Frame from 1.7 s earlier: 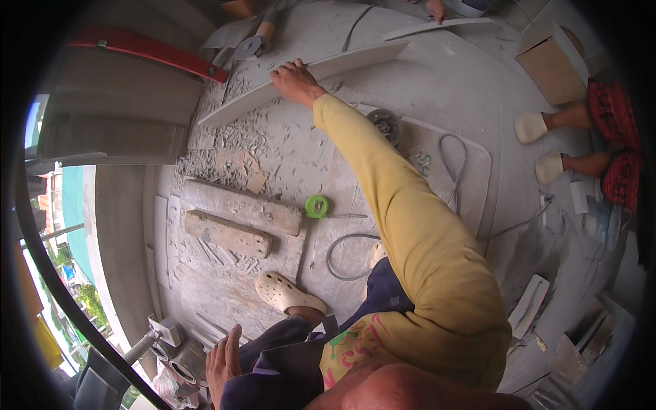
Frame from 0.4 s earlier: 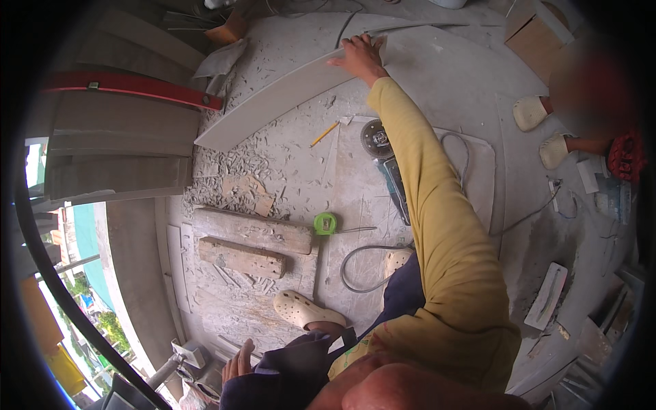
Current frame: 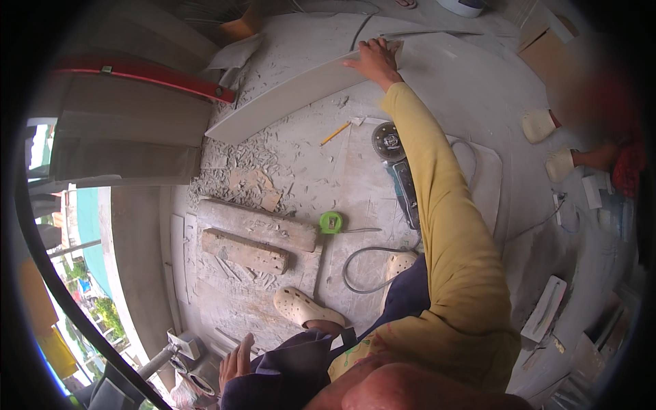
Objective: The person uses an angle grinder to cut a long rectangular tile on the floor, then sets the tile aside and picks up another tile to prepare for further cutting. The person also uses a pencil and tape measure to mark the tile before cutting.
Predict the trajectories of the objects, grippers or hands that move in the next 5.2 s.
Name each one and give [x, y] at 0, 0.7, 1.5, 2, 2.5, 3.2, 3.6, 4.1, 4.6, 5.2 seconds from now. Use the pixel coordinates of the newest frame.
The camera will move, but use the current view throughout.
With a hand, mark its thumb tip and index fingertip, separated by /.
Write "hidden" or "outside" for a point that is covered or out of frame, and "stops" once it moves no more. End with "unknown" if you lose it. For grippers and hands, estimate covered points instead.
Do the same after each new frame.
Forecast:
long grey rectangular tile: [297, 90] [299, 104] [301, 98] [306, 97] [305, 96] [304, 99] [307, 98] [308, 104] [312, 104] [300, 104]
left hand: [267, 359]/[244, 333] [273, 369]/[246, 341] [272, 359]/[242, 330] [270, 357]/[240, 328] [267, 361]/[236, 332] [280, 372]/[247, 343] [283, 373]/[248, 345] [272, 371]/[246, 346] [284, 375]/[251, 347] [228, 334]/[207, 305]
right hand: [343, 66]/[358, 46] [313, 100]/[310, 94] [349, 75]/[365, 58] [350, 75]/[367, 57] [347, 71]/[354, 58] [340, 80]/[339, 74] [342, 82]/[340, 77] [340, 93]/[339, 88] [345, 91]/[344, 90] [335, 87]/[327, 86]

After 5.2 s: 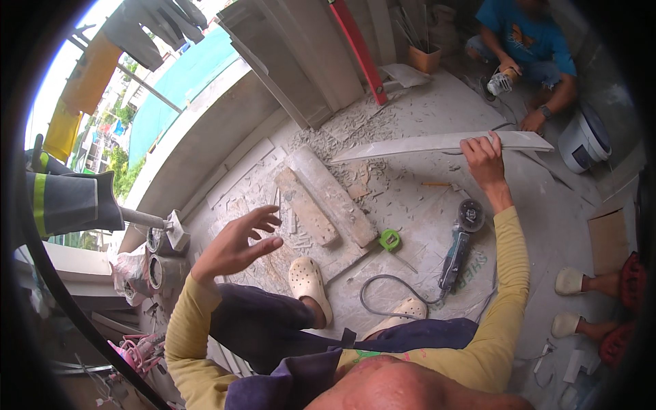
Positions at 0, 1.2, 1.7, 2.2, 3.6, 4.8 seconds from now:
long grey rectangular tile: [441, 142] [247, 85] [284, 65] [282, 64] [286, 69] [286, 69]
left hand: [280, 237]/[275, 207] [194, 65]/[201, 60] [256, 28]/[255, 26] [256, 6]/outside [295, 107]/[299, 85] [327, 269]/[345, 240]
right hand: [468, 150]/[465, 145] [288, 128]/[300, 110] [290, 112]/[301, 100] [306, 175]/[310, 160] [309, 209]/[313, 188] [362, 218]/[365, 208]

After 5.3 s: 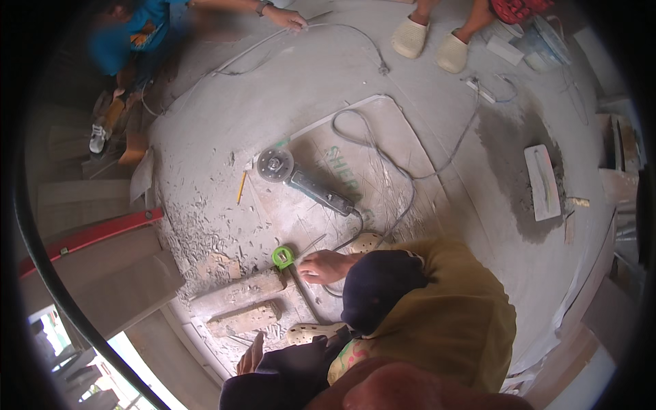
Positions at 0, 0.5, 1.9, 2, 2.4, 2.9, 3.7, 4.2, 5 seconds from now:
yellow pencil: [242, 188] [242, 188] [242, 188] [242, 188] [242, 188] [242, 193] [275, 222] [281, 226] [285, 222]
left hand: [286, 346]/[259, 320] [300, 348]/[271, 322] [316, 373]/[283, 349] [316, 371]/[283, 348] [314, 369]/[281, 347] [317, 371]/[283, 346] stops
right hand: [306, 278]/[305, 274] [249, 213]/[261, 207] [260, 176]/[247, 161] [253, 189]/[243, 177] [258, 195]/[253, 190] [254, 189]/[254, 189] [278, 223]/[280, 217] [286, 227]/[285, 221] [291, 223]/[289, 217]

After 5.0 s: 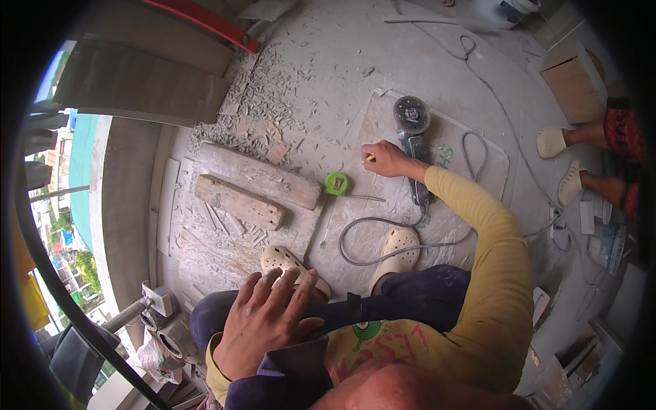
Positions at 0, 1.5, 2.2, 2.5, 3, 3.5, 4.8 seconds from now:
left hand: [317, 322]/[309, 273] [317, 321]/[312, 272] [319, 324]/[314, 275] [318, 324]/[313, 273] [316, 322]/[311, 271] [311, 310]/[302, 257] [314, 297]/[307, 243]
right hand: [365, 163]/[367, 157] [361, 160]/[362, 154] [364, 158]/[365, 152] [368, 159]/[369, 156] [367, 170]/[370, 167] [363, 171]/[365, 168] [363, 177]/[365, 173]

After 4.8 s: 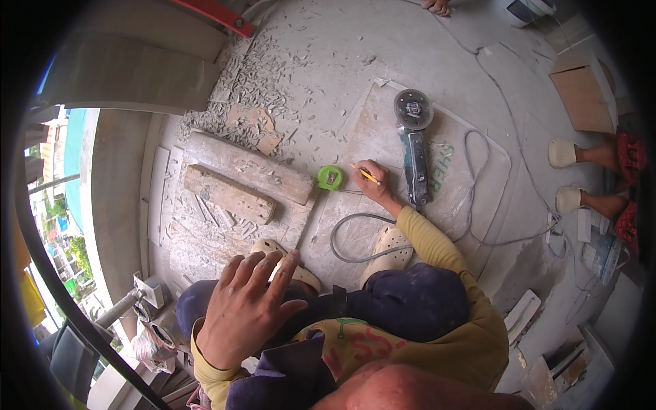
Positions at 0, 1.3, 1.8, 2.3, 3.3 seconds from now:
yellow pencil: [367, 175] [380, 160] [379, 160] [330, 185] [364, 95]
green tape measure: [329, 178] [329, 178] [329, 178] [330, 177] [348, 101]
left hand: [302, 306]/[295, 252] [314, 296]/[313, 245] [304, 287]/[307, 235] [286, 268]/[289, 215] [286, 286]/[289, 233]
right hand: [357, 170]/[360, 167] [373, 171]/[386, 169] [381, 176]/[396, 172] [344, 191]/[349, 183] [362, 105]/[374, 104]

